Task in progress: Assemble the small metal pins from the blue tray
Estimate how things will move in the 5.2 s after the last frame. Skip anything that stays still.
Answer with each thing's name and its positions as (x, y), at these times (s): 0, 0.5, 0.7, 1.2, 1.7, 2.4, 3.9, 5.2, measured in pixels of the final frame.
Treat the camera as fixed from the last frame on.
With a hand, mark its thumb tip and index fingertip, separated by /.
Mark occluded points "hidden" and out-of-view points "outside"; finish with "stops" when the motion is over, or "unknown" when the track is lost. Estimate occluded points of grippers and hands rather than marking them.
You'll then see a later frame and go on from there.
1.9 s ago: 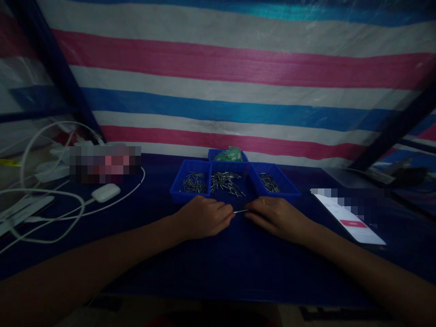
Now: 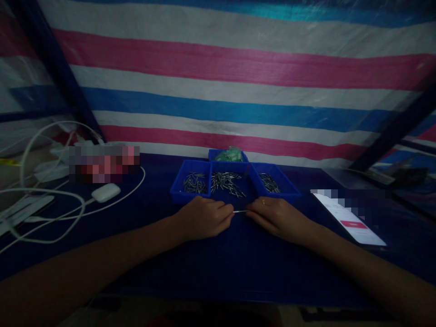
right hand: (250, 216)/(246, 215) (250, 217)/(246, 216) (251, 215)/(245, 211) (252, 216)/(248, 214) (259, 209)/(254, 208) (247, 210)/(242, 209) (244, 207)/(233, 209) (237, 212)/(240, 215)

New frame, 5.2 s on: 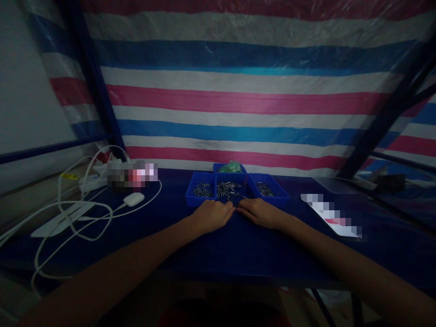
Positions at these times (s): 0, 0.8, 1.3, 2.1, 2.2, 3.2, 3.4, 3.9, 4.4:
left hand: (233, 210)/(227, 210) (235, 215)/(238, 215) (231, 213)/(229, 214) (230, 213)/(227, 213) (231, 214)/(228, 212) (235, 212)/(228, 213) (234, 212)/(228, 213) (232, 213)/(230, 212) (239, 214)/(239, 213)
right hand: (239, 211)/(241, 214) (239, 216)/(240, 216) (240, 216)/(242, 216) stops

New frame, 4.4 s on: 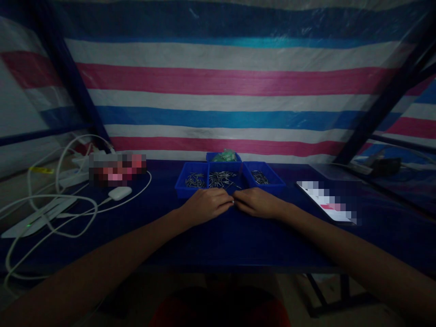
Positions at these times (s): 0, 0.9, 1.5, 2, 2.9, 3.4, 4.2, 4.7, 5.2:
left hand: (231, 204)/(232, 203) (226, 204)/(223, 204) (224, 201)/(221, 203) (224, 201)/(220, 204) (225, 201)/(219, 204) (225, 203)/(220, 205) (225, 201)/(221, 203) (225, 204)/(221, 207) (224, 200)/(220, 202)

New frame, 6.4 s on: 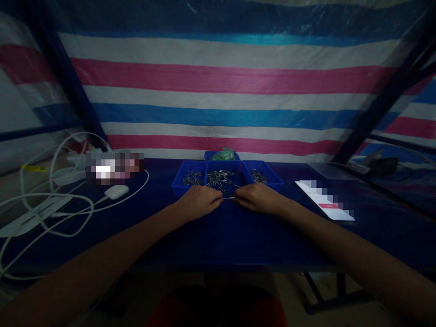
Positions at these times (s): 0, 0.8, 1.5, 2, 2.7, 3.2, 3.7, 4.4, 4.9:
right hand: (238, 201)/(239, 202) (237, 203)/(238, 203) (238, 203)/(238, 204) (238, 203)/(238, 204) (236, 198)/(239, 199) (252, 173)/(258, 176) (239, 190)/(240, 191) (239, 180)/(237, 181) (248, 168)/(249, 169)

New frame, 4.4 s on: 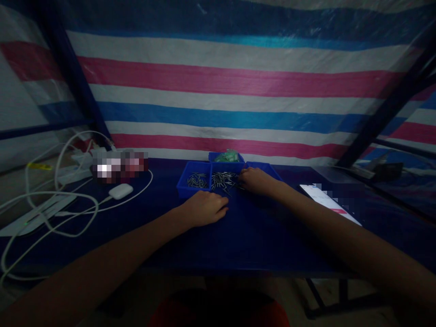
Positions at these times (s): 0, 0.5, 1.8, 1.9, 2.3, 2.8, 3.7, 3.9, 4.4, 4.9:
right hand: (244, 181)/(242, 183) (254, 170)/(254, 171) (239, 197)/(235, 198) (238, 196)/(235, 197) (243, 194)/(237, 197) (238, 204)/(233, 202) (232, 208)/(230, 202) (232, 208)/(228, 201) (238, 204)/(236, 206) (238, 204)/(238, 206)

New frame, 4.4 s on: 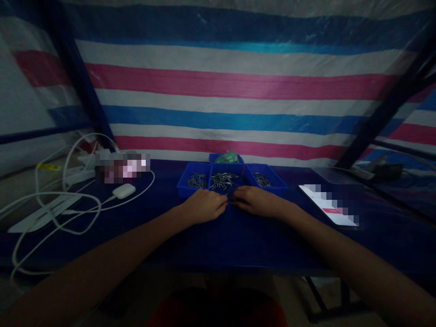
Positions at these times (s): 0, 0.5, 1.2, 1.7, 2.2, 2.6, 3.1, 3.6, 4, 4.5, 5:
left hand: (225, 205)/(220, 208) (225, 204)/(220, 206) (229, 205)/(227, 203) (230, 205)/(231, 203) (227, 205)/(225, 204) (226, 204)/(223, 205) stops

